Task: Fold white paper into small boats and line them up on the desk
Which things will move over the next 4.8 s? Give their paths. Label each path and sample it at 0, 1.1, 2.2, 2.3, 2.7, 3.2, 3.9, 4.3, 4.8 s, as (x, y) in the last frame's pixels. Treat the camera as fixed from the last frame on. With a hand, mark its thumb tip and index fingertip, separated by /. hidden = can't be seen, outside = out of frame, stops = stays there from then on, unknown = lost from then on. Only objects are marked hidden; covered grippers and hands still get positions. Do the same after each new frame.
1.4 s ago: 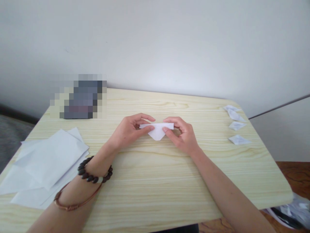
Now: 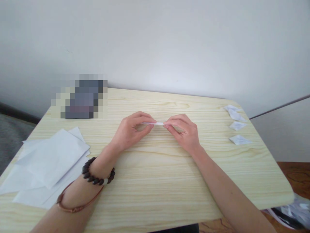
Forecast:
partly folded white paper boat: (159, 124) (156, 122) (159, 132) (159, 132) (157, 126) (159, 125) (157, 123) stops
left hand: (153, 125)/(156, 124) (149, 125)/(152, 126) (154, 128)/(156, 128) (155, 128)/(157, 129) (153, 124)/(153, 120) (151, 128)/(157, 127) (149, 126)/(151, 128) (150, 125)/(153, 123) (149, 124)/(152, 123)

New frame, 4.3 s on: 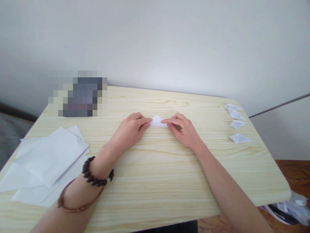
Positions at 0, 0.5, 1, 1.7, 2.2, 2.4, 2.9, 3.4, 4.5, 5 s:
partly folded white paper boat: (157, 122) (157, 122) (157, 122) (157, 123) (157, 122) (157, 122) (159, 124) (159, 123) (160, 125) (159, 128)
left hand: (150, 123)/(153, 121) (149, 123)/(152, 122) (148, 122)/(152, 121) (153, 127)/(156, 124) (152, 124)/(153, 120) (153, 125)/(154, 120) (157, 130)/(157, 122) (154, 125)/(157, 125) (153, 121)/(154, 120) (156, 123)/(156, 121)
right hand: (169, 124)/(161, 123) (168, 126)/(157, 125) (173, 127)/(158, 128) (165, 128)/(161, 124) (164, 128)/(160, 124) (164, 127)/(160, 125) (167, 122)/(164, 121) (164, 127)/(161, 123) (167, 123)/(164, 125) (164, 125)/(164, 126)

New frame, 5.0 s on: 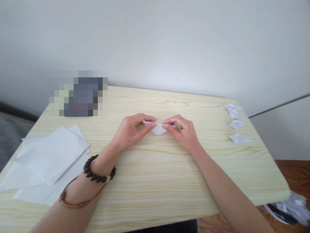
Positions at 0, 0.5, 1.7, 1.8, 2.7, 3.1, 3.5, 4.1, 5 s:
partly folded white paper boat: (159, 128) (156, 126) (158, 127) (156, 126) (156, 123) (155, 124) (163, 116) (154, 123) (154, 123)
left hand: (155, 123)/(156, 121) (152, 119)/(152, 119) (158, 125)/(158, 123) (161, 135)/(161, 124) (155, 125)/(153, 126) (154, 126)/(151, 127) (145, 121)/(146, 122) (154, 126)/(154, 120) (154, 126)/(159, 122)
right hand: (164, 125)/(164, 126) (166, 124)/(162, 123) (165, 126)/(161, 125) (166, 125)/(161, 125) (165, 125)/(163, 121) (165, 125)/(163, 127) (173, 119)/(171, 121) (164, 126)/(161, 126) (168, 124)/(165, 122)

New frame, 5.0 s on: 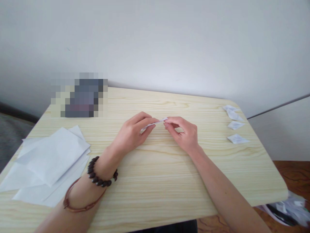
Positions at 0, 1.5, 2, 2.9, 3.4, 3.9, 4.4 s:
partly folded white paper boat: (154, 124) (151, 128) (149, 129) (149, 128) (156, 123) (158, 122) (159, 123)
left hand: (154, 126)/(159, 123) (157, 129)/(160, 126) (156, 129)/(161, 127) (156, 128)/(159, 128) (154, 125)/(158, 120) (150, 123)/(153, 118) (150, 124)/(155, 117)
right hand: (168, 125)/(165, 123) (166, 127)/(162, 124) (164, 128)/(161, 127) (164, 128)/(162, 129) (166, 126)/(165, 126) (167, 125)/(166, 125) (166, 126)/(163, 125)

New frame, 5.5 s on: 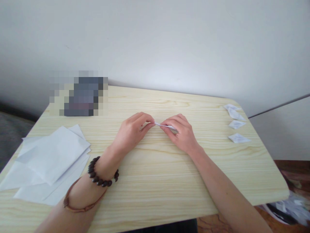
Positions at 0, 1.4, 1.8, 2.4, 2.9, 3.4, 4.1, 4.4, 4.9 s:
partly folded white paper boat: (163, 126) (164, 127) (164, 127) (162, 123) (158, 127) (158, 119) (156, 123) stops
right hand: (163, 127)/(162, 127) (163, 127)/(160, 127) (162, 128)/(160, 128) (163, 125)/(164, 118) (164, 125)/(162, 126) (167, 122)/(167, 122) (164, 126)/(162, 126) (164, 125)/(162, 127) (164, 124)/(163, 119)

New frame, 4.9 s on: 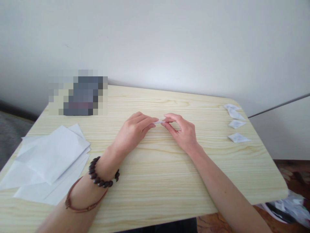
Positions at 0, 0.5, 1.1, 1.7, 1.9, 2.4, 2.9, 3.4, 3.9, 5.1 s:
partly folded white paper boat: (157, 122) (150, 127) (147, 127) (147, 128) (147, 127) (147, 126) (147, 127) (158, 120) (158, 120) (158, 117)
left hand: (155, 125)/(158, 121) (158, 127)/(158, 126) (160, 127)/(159, 131) (161, 129)/(160, 130) (161, 129)/(159, 130) (160, 127)/(157, 129) (160, 127)/(159, 130) (159, 125)/(155, 114) (158, 123)/(155, 115) (156, 120)/(152, 114)
right hand: (164, 124)/(163, 118) (164, 125)/(163, 125) (163, 131)/(160, 131) (162, 128)/(161, 133) (162, 129)/(161, 133) (163, 130)/(161, 132) (163, 130)/(162, 133) (172, 121)/(172, 125) (172, 120)/(171, 120) (175, 114)/(173, 117)

